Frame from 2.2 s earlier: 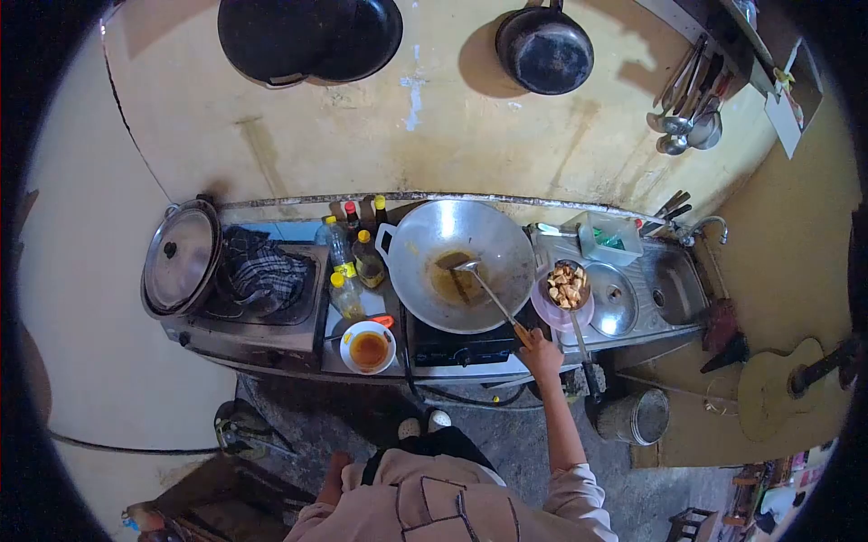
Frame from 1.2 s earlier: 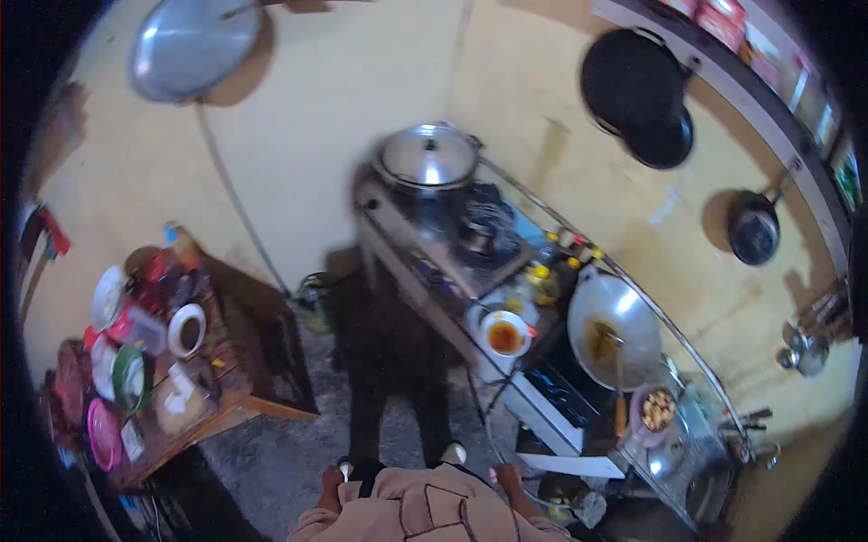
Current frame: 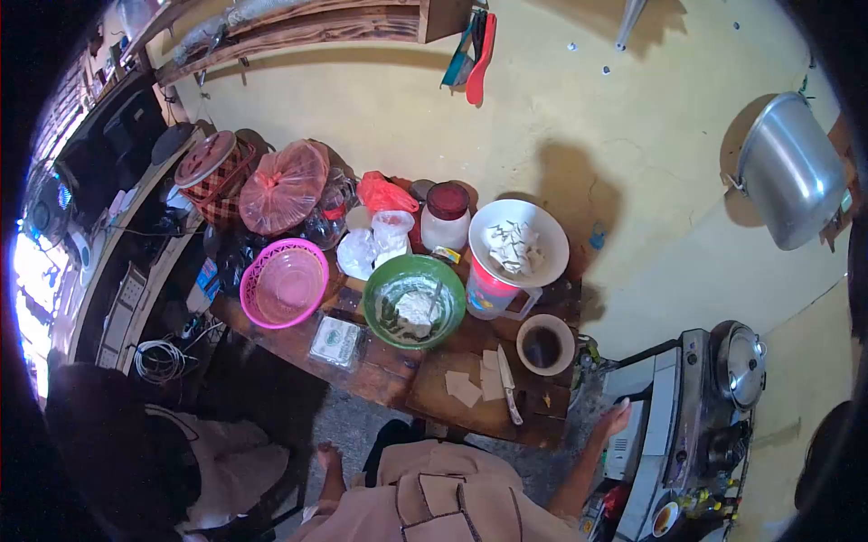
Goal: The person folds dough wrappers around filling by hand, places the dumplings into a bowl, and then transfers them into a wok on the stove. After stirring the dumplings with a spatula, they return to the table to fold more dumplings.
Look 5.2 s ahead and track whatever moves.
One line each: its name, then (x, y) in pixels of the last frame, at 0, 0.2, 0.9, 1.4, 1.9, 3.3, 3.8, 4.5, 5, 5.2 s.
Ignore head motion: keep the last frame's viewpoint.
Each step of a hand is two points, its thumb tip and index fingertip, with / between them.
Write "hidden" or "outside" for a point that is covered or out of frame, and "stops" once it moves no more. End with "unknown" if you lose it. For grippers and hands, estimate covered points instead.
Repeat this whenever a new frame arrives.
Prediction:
square dough wrapper: (465, 390) (465, 390) (465, 390) (461, 387) (471, 398) (371, 335) (375, 333) (378, 335) stops
metal spoon: (435, 298) (435, 298) (435, 298) (435, 298) (435, 298) (405, 316) (408, 321) (407, 324) (409, 324) (401, 320)
left hand: (330, 444)/(329, 444) (311, 419)/(310, 421) (333, 357)/(333, 357) (356, 350)/(354, 347) (377, 355)/(373, 353) (364, 329)/(368, 332) (369, 326)/(372, 328) (373, 326)/(375, 330) stops
right hand: (624, 402)/(615, 410) (594, 369)/(590, 372) (464, 402)/(475, 386) (464, 396)/(476, 379) (467, 386)/(476, 380) (419, 318)/(418, 312) (418, 325)/(419, 325) (414, 333)/(417, 330) (416, 330)/(418, 326) (406, 331)/(409, 325)

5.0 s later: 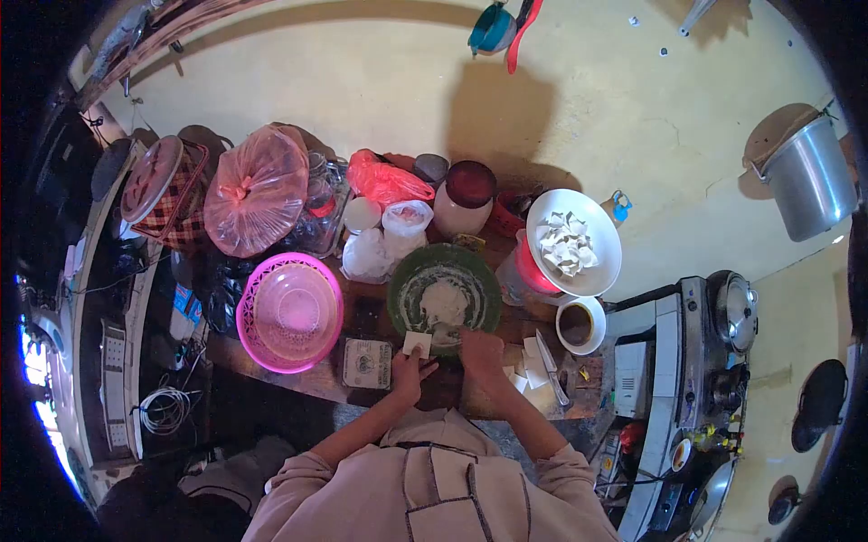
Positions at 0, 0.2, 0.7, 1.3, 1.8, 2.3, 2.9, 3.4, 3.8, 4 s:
square dough wrapper: (416, 344) (417, 344) (407, 335) (416, 344) (453, 324) (451, 329) (445, 330) (443, 326) (453, 338) (461, 339)
metal spoon: (452, 335) (443, 333) (439, 333) (472, 315) (474, 332) (477, 336) (498, 340) (481, 321) (493, 296) (493, 296)
left hand: (418, 347)/(420, 346) (419, 346)/(420, 346) (408, 336)/(415, 331) (414, 348)/(417, 346) (442, 333)/(454, 324) (442, 342)/(455, 329) (442, 339)/(452, 323) (445, 336)/(449, 319) (448, 345)/(458, 337) (451, 339)/(452, 327)
right hand: (463, 342)/(464, 336) (454, 346)/(455, 338) (448, 350)/(449, 343) (493, 324)/(489, 318) (486, 339)/(483, 336) (494, 343)/(492, 339) (522, 343)/(522, 341) (492, 325)/(488, 314) (482, 329)/(478, 323) (473, 328)/(469, 325)

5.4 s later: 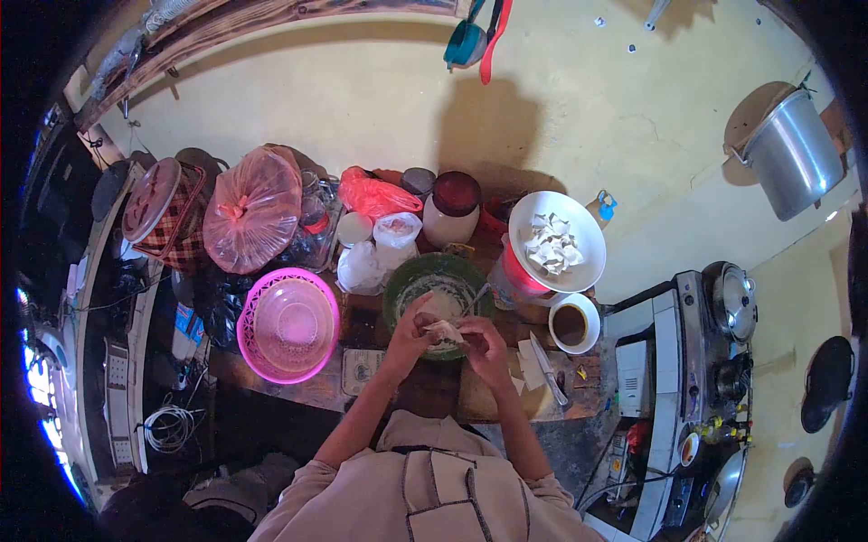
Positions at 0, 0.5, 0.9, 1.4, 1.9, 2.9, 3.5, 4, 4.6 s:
large white dumpling bowl: (557, 241) (557, 241) (557, 241) (557, 241) (557, 241) (556, 242) (607, 389) (582, 505) (664, 513)
square dough wrapper: (445, 331) (449, 328) (449, 322) (459, 327) (482, 327) hidden hidden hidden hidden
left hand: (443, 334)/(430, 296) (448, 331)/(440, 290) (441, 326)/(438, 317) (450, 335)/(450, 323) (445, 327)/(441, 317) (383, 366)/(387, 362) (500, 391)/(505, 394) (580, 477)/(572, 477) (670, 492)/(663, 495)
right hand: (461, 340)/(464, 330) (460, 336)/(466, 329) (462, 334)/(466, 325) (469, 336)/(471, 323) (485, 337)/(487, 320) (587, 272)/(588, 264) (628, 427)/(629, 415) (584, 533)/(585, 529) (665, 535)/(664, 532)

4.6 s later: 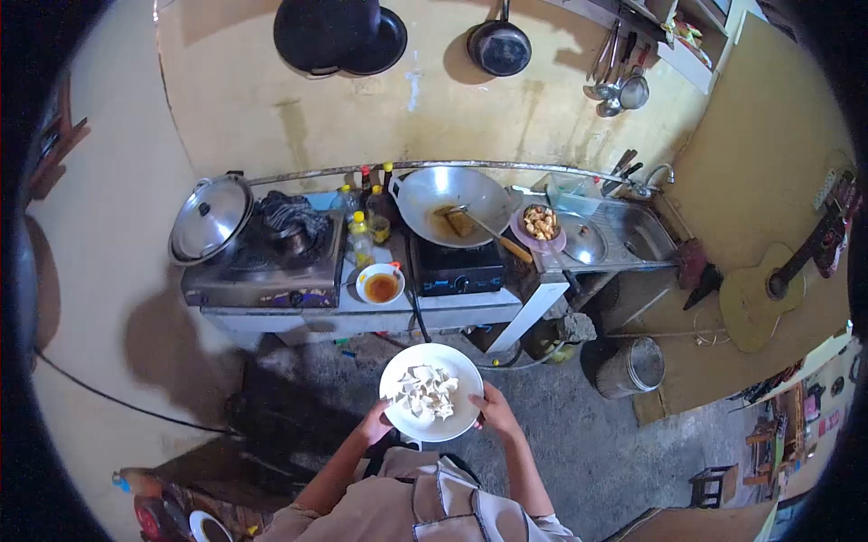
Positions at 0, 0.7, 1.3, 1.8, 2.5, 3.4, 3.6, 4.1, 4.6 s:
large white dumpling bowl: (431, 392) (428, 288) (435, 251) (434, 240) (432, 244) (391, 262) (385, 271) (391, 261) (410, 250)
left hand: (389, 398)/(404, 391) (389, 291)/(403, 293) (398, 248)/(408, 252) (404, 240)/(407, 243) (400, 243)/(403, 248) (356, 270)/(366, 273) (351, 280)/(362, 283) (359, 268)/(370, 273) (376, 255)/(388, 261)
right hand: (470, 396)/(467, 391) (487, 238)/(484, 238) (473, 218)/(465, 210) (450, 241)/(454, 233) (448, 238)/(444, 226) (451, 230)/(452, 228) (450, 230)/(450, 229) (452, 218)/(452, 218) (451, 209)/(446, 205)

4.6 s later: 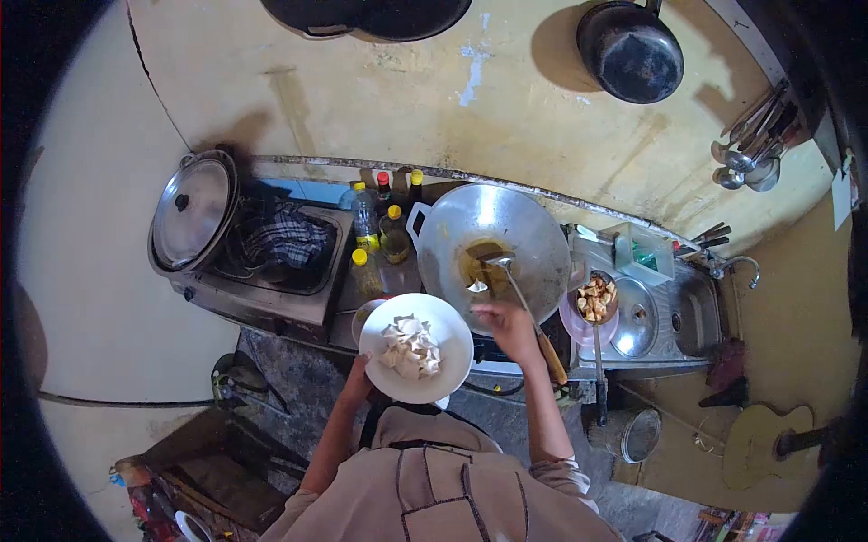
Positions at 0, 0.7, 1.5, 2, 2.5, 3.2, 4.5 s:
large white dumpling bowl: (415, 348) (440, 358) (436, 359) (396, 357) (435, 351) (443, 360) (401, 351)
folded dumpling: hidden hidden (486, 307) (517, 292) (510, 282) stops
left hand: (367, 352)/(386, 348) (398, 358)/(404, 340) (388, 360)/(401, 346) (351, 366)/(363, 361) (384, 349)/(404, 350) (393, 351)/(407, 346) (351, 355)/(367, 351)
right hand: (485, 320)/(479, 310) (449, 337)/(452, 318) (503, 312)/(505, 302) (530, 283)/(528, 282) (493, 336)/(485, 326) (468, 347)/(457, 343) (500, 248)/(502, 240)

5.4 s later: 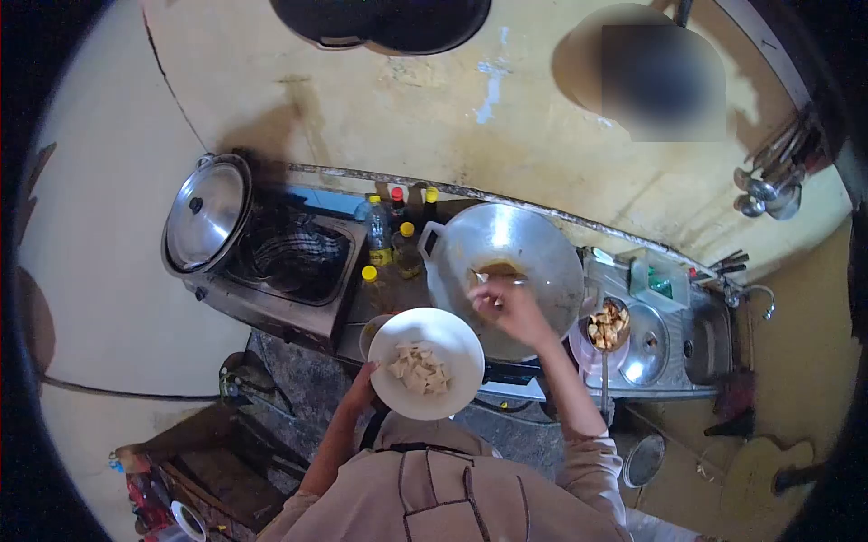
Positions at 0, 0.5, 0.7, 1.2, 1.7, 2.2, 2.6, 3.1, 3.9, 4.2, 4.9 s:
large white dumpling bowl: (426, 363) (462, 382) (461, 387) (450, 389) (446, 392) (407, 380) (402, 377) (442, 371) (458, 389) stops
folded dumpling: hidden hidden hidden hidden (455, 391) (543, 297) (524, 295) stops
folded dumpling: hidden hidden hidden hidden hidden hidden hidden hidden hidden (462, 384) (488, 393)
left hand: (374, 361)/(392, 360) (418, 374)/(425, 361) (419, 378)/(427, 362) (406, 380)/(418, 369) (401, 380)/(418, 374) (357, 381)/(375, 379) (352, 381)/(372, 380) (395, 366)/(412, 361) (417, 384)/(423, 362) (420, 391)/(425, 367) (416, 384)/(424, 366)
right hand: (483, 306)/(476, 294) (463, 380)/(464, 356) (463, 382)/(454, 367) (466, 388)/(447, 379) (473, 398)/(457, 392) (547, 298)/(543, 287) (557, 273)/(557, 268) (482, 389)/(465, 374) (464, 394)/(460, 374) (460, 394)/(467, 375) (492, 393)/(494, 385)

